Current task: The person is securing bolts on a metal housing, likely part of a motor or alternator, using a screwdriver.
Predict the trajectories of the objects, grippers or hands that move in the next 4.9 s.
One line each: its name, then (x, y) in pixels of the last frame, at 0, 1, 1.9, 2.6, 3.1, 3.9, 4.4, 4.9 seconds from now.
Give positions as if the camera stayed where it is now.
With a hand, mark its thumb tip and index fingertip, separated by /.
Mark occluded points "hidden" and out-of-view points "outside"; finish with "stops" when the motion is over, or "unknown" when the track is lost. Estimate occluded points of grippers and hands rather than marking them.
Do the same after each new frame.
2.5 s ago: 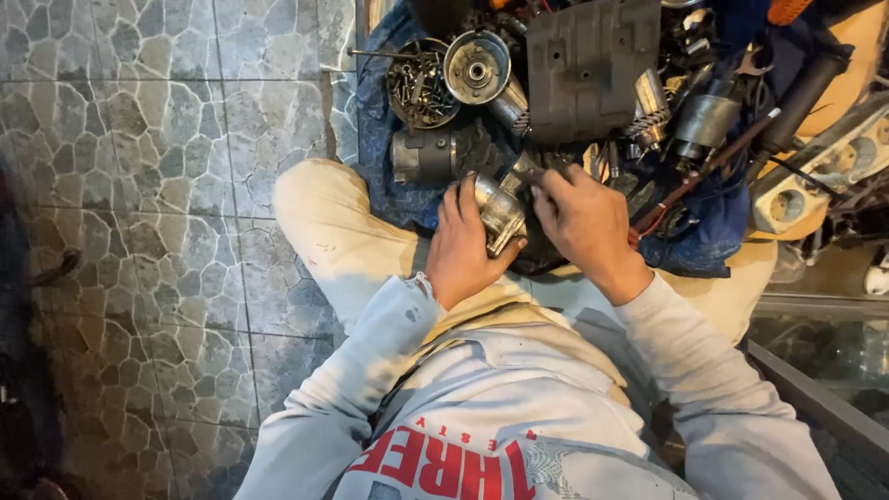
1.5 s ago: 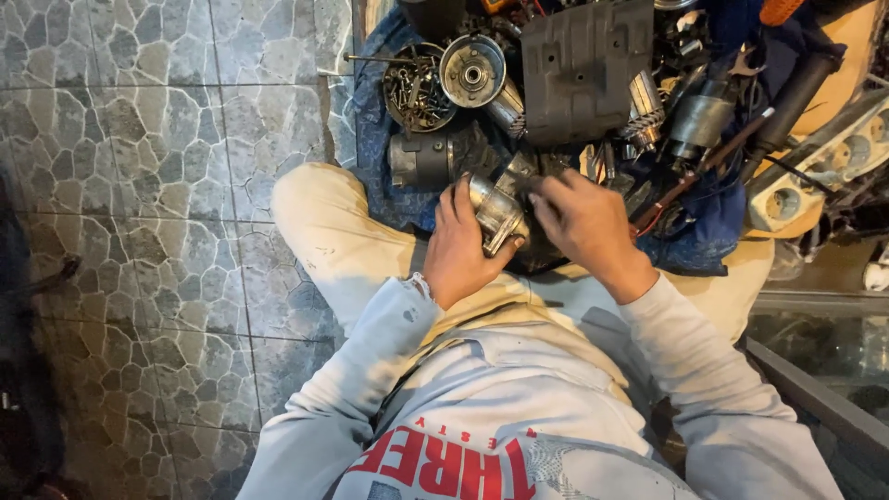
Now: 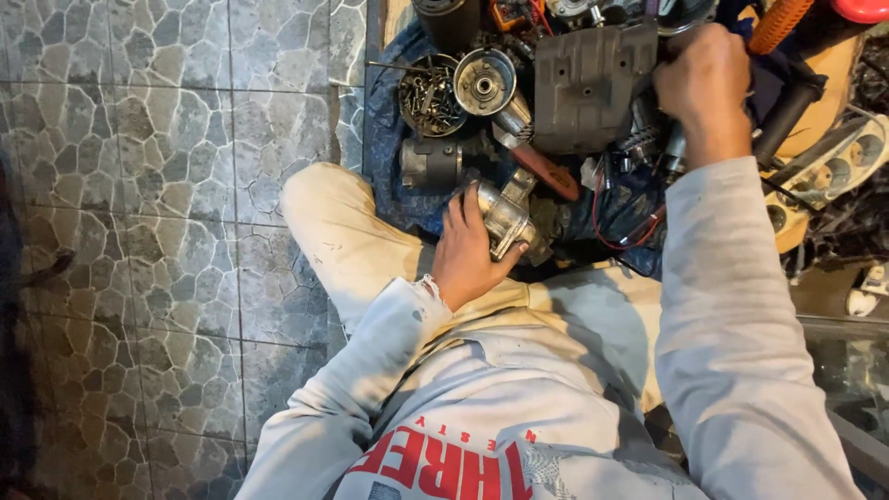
purple toothbrush: hidden (675, 85) (563, 213) (571, 210) (536, 185) (584, 192) (663, 57) (655, 71)
right hand: (675, 69)/(674, 49) (667, 109)/(669, 92) (590, 233)/(587, 225) (596, 232)/(595, 223) (551, 205)/(550, 200) (601, 217)/(600, 212) (668, 116)/(673, 72) (550, 188)/(551, 174)

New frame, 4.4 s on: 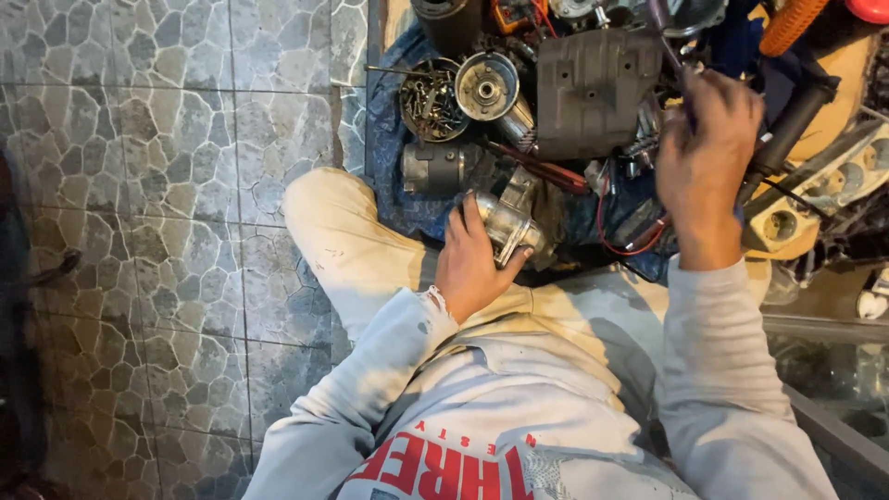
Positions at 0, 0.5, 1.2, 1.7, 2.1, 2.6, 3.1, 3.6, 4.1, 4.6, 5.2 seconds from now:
red-handled wire brush: (543, 168) (536, 166) (578, 174) (569, 216) (561, 217) (565, 210) (564, 209) (562, 204) (565, 205) (567, 212) (574, 209)
right hand: (678, 118)/(685, 74) (556, 190)/(557, 176) (614, 194)/(612, 179) (580, 235)/(589, 218) (580, 232)/(574, 214) (585, 226)/(579, 207) (580, 221)/(572, 205) (581, 223)/(574, 206) (585, 224)/(576, 207) (582, 235)/(581, 218) (595, 227)/(589, 212)

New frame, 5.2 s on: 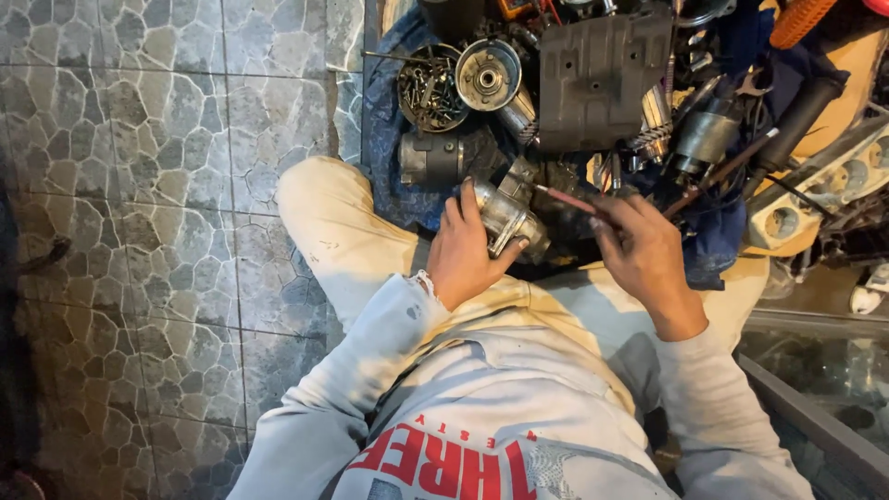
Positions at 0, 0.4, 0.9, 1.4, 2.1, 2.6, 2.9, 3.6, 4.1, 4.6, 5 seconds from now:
silver metal motor housing: (507, 212) (507, 214) (509, 214) (509, 215) (508, 214) (508, 214) (508, 214) (520, 202) (524, 204) (532, 203) (532, 204)
red-handled wire brush: (575, 204) (569, 217) (572, 206) (572, 213) (578, 208) (573, 217) (606, 179) (580, 198) (568, 200) (579, 197) (576, 201)
left hand: (523, 240)/(465, 183) (524, 243)/(466, 184) (524, 242)/(466, 186) (523, 242)/(467, 185) (525, 244)/(467, 185) (526, 245)/(467, 185) (521, 248)/(466, 186) (529, 245)/(486, 177) (523, 253)/(487, 164) (549, 250)/(519, 166) (546, 256)/(512, 159)
right hand: (596, 223)/(590, 208) (587, 238)/(584, 221) (593, 225)/(591, 210) (593, 240)/(591, 225) (595, 228)/(594, 213) (591, 237)/(593, 225) (598, 208)/(597, 193) (572, 218)/(572, 205) (566, 215)/(563, 204) (578, 221)/(575, 213) (576, 224)/(572, 212)

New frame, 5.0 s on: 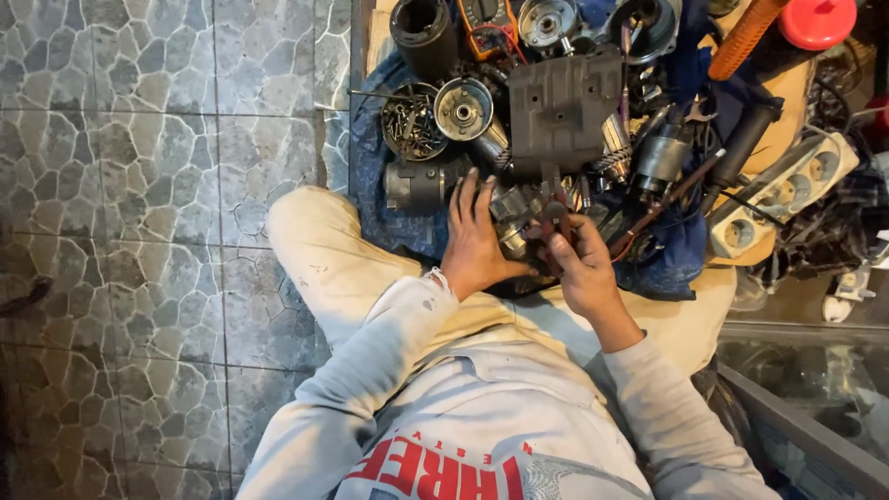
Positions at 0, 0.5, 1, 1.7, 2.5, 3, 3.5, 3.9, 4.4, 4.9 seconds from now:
red-handled wire brush: (554, 212) (566, 222) (573, 194) (582, 175) (594, 160) (599, 158) (598, 160) (598, 158) (598, 163) (599, 166)
left hand: (529, 266)/(494, 176) (498, 269)/(512, 178) (510, 266)/(496, 176) (515, 265)/(497, 176) stops
right hand: (555, 234)/(551, 224) (571, 240)/(574, 212) (559, 214)/(560, 193) (535, 176)/(553, 163) (540, 172)/(555, 162) (545, 174)/(563, 164) (546, 181)/(558, 165) (544, 175)/(558, 160) (546, 185)/(555, 166) (542, 181)/(559, 173)

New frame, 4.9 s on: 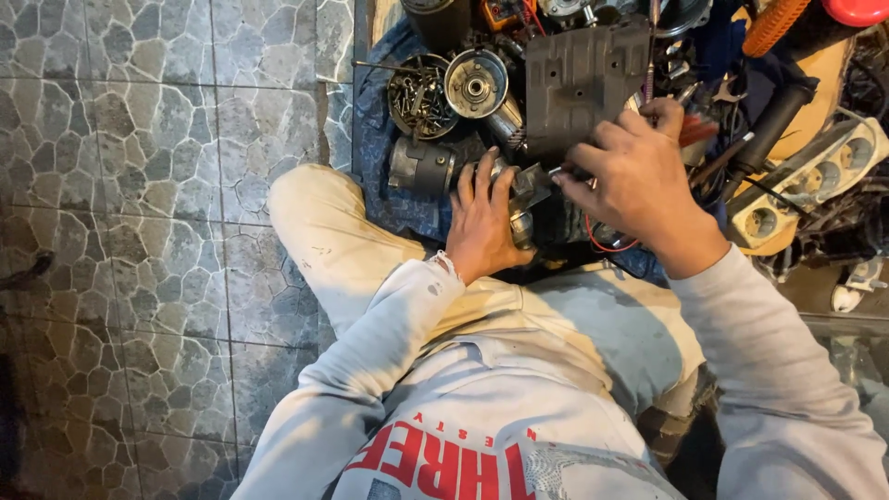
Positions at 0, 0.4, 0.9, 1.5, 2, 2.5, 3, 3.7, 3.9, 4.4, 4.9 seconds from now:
red-handled wire brush: (622, 153) (623, 150) (623, 150) (623, 146) (621, 148) (627, 142) (621, 155) (618, 153) (619, 153) (618, 144) (634, 137)
right hand: (560, 168)/(579, 160) (567, 173)/(580, 155) (566, 171)/(578, 152) (564, 167)/(576, 150) (555, 156)/(574, 151) (565, 159)/(584, 144) (558, 172)/(577, 160) (553, 166)/(568, 154) (554, 165)/(572, 158) (554, 164)/(571, 155) (570, 159)/(593, 147)

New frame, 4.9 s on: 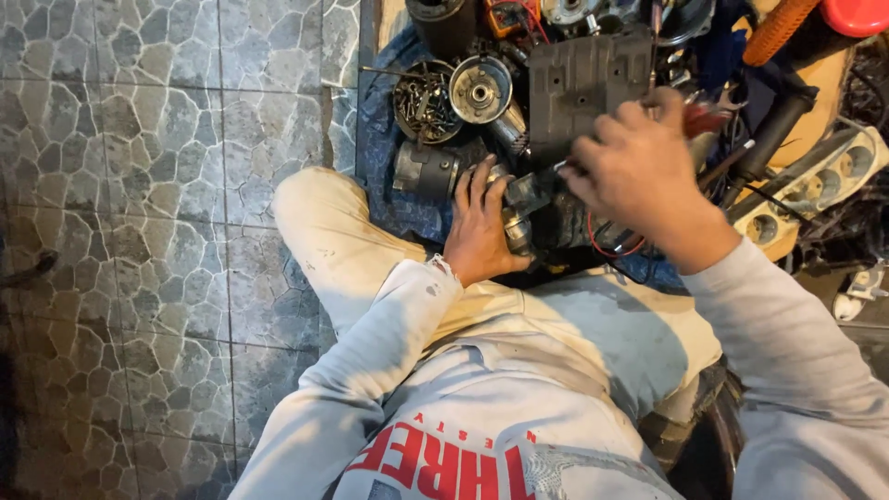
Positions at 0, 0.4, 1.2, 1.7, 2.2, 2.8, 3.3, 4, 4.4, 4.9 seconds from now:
red-handled wire brush: (632, 142) (584, 183) (596, 179) (610, 171) (610, 171) (558, 204) (576, 198) (573, 217) (576, 222) (585, 195)
left hand: (526, 257)/(507, 178) (528, 256)/(496, 186) (527, 266)/(503, 189) (527, 263)/(506, 186) (529, 262)/(507, 186) (523, 266)/(500, 191) (527, 265)/(496, 190) (521, 256)/(490, 160) (532, 250)/(526, 159) (520, 241)/(504, 182)
right hand: (569, 162)/(592, 150) (547, 198)/(559, 182) (539, 196)/(553, 183) (547, 180)/(559, 179) (548, 177)/(557, 176) (537, 211)/(551, 200) (560, 196)/(564, 200) (552, 238)/(555, 217) (561, 238)/(558, 213) (563, 211)/(572, 188)

